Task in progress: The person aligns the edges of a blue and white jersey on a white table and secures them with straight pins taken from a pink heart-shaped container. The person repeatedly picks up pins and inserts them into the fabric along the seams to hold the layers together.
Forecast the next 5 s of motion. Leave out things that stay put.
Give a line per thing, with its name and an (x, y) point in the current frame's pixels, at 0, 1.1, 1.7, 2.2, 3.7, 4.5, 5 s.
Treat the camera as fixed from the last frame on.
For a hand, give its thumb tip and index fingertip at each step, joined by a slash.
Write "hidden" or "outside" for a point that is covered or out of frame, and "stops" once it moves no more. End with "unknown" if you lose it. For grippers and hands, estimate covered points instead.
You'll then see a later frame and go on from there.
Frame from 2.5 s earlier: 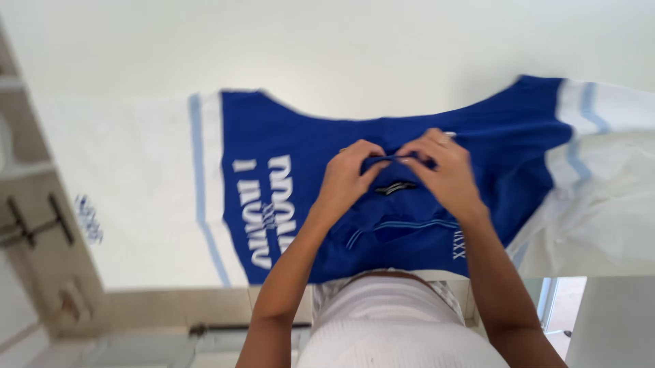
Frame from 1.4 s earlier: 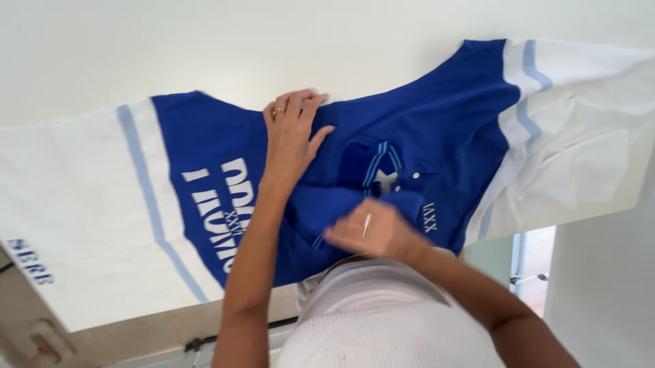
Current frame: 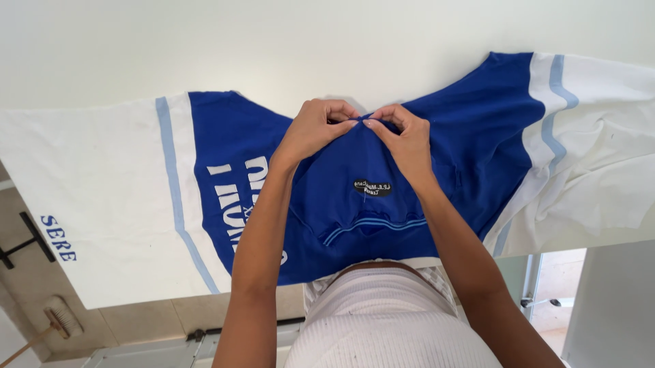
pink heart-shaped pin container: hidden hidden hidden outside (362, 20) stops
straight metal pin: hidden hidden hidden hidden hidden (364, 21) (373, 106)
left hand: (356, 130)/(364, 121) (354, 130)/(360, 128) (357, 121)/(358, 114) (355, 115)/(354, 117) (358, 121)/(358, 116) stops
right hand: (366, 122)/(371, 120) (365, 130)/(370, 128) (381, 72)/(387, 70) outside (363, 26)/(362, 13) (367, 26)/(365, 6) (375, 101)/(379, 95)

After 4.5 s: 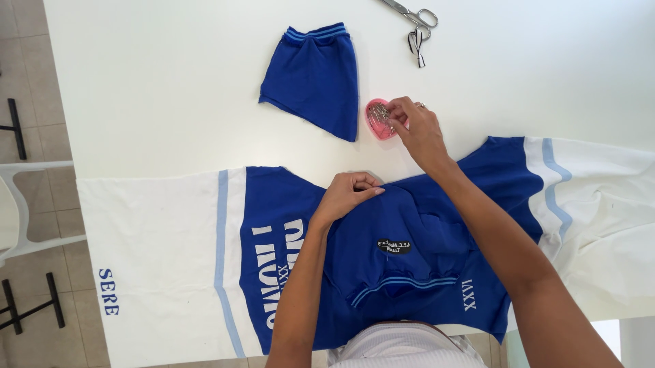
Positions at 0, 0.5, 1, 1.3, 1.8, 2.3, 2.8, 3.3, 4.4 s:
straight metal pin: (386, 120) (396, 182) (384, 199) (384, 198) (383, 197) (381, 198) (380, 200) hidden hidden
left hand: (383, 193)/(383, 189) (381, 195)/(382, 188) (382, 195)/(385, 188) (383, 194)/(385, 188) (383, 197)/(385, 189) (385, 192)/(383, 184) (384, 196)/(379, 189) (383, 186)/(381, 179) (400, 191)/(397, 183)
right hand: (389, 122)/(387, 110) (398, 178)/(401, 174) (385, 202)/(396, 200) (383, 204)/(400, 200) (382, 203)/(399, 198) (381, 203)/(394, 199) (380, 204)/(403, 209) (402, 198)/(414, 192) (402, 188)/(403, 184)

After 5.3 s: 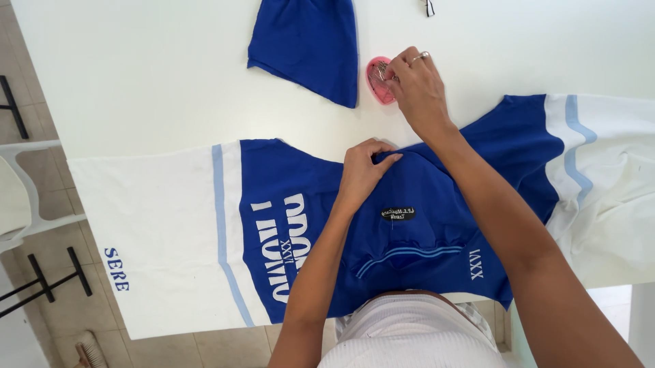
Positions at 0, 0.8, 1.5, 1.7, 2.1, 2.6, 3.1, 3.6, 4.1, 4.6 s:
blue sleeve with black patch: (397, 211) (397, 210) (397, 211) (398, 210) (398, 210) (397, 208) (397, 207) (400, 208) (411, 198) (411, 197)
straight metal pin: hidden (394, 76) (396, 160) (398, 164) (398, 163) (396, 164) (394, 163) hidden hidden hidden
right hand: (391, 80)/(392, 76) (396, 81)/(397, 75) (400, 164)/(397, 156) (401, 171)/(412, 160) (400, 172)/(415, 162) (395, 170)/(409, 161) (395, 168)/(413, 165) (431, 181)/(437, 176) (426, 162)/(434, 147) (413, 153)/(420, 145)

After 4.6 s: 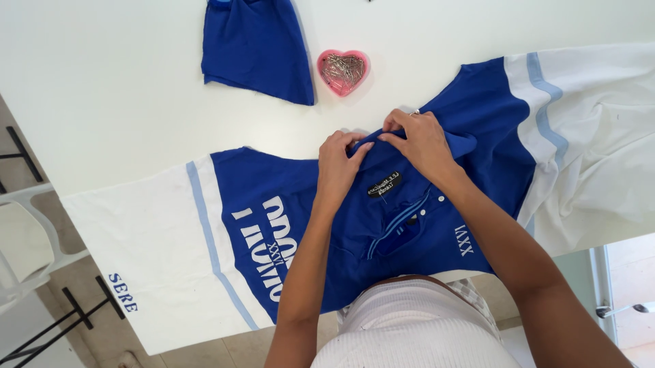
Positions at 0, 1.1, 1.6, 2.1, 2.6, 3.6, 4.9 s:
straight metal pin: hidden hidden (340, 70) (346, 63) (373, 104) (378, 144) (377, 143)
right hand: (381, 138)/(385, 129) (349, 70)/(352, 58) (344, 74)/(346, 70) (348, 63)/(355, 61) (368, 109)/(381, 103) (377, 148)/(392, 139) (378, 146)/(392, 139)

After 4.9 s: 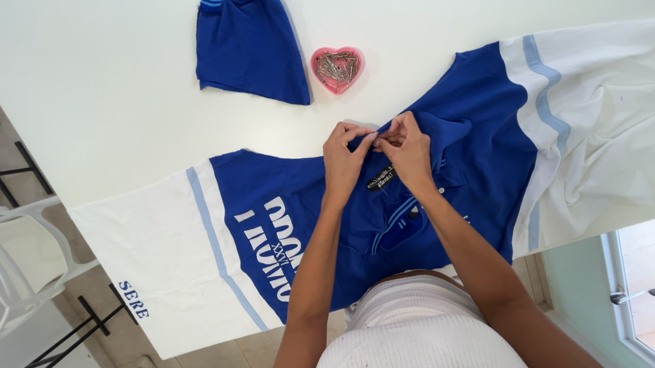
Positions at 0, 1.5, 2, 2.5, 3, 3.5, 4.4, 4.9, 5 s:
blue sleeve with black patch: (381, 178) (381, 178) (383, 176) (381, 177) (383, 179) (396, 171) (384, 175) (378, 181) (378, 182)
left hand: (375, 133)/(374, 132) (368, 126)/(366, 123) (357, 132)/(352, 116) (355, 242)/(316, 223) (345, 235)/(329, 235) (368, 236)/(354, 239) (351, 137)/(340, 135) (345, 143)/(341, 147) (343, 144)/(339, 147)
right hand: (377, 141)/(391, 133) (375, 142)/(376, 142) (426, 122)/(444, 103) (435, 153)/(436, 141) (428, 138)/(433, 131) (431, 102)/(449, 72) (436, 138)/(439, 142) (403, 109)/(418, 108) (410, 108)/(423, 108)

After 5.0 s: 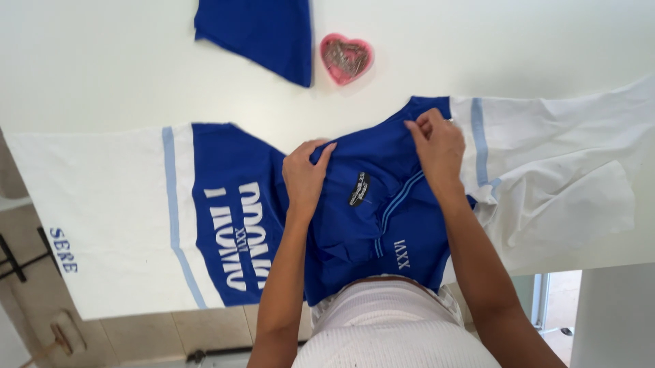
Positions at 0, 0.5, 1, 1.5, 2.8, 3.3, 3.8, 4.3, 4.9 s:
straight metal pin: hidden hidden hidden hidden hidden (341, 51) (380, 147) (347, 144) (347, 144)
left hand: (335, 142)/(330, 143) (336, 145)/(335, 142) (338, 146)/(335, 142) (337, 146)/(337, 143) (341, 139)/(341, 137) (340, 138)/(342, 135) (342, 139)/(340, 137) (342, 136)/(342, 134) (344, 141)/(345, 139)
right hand: (408, 123)/(420, 127) (346, 151)/(349, 130) (348, 141)/(354, 139) (349, 144)/(345, 128) (355, 60)/(352, 53) (344, 53)/(342, 50) (382, 148)/(382, 146) (348, 150)/(350, 154) (346, 149)/(347, 154)

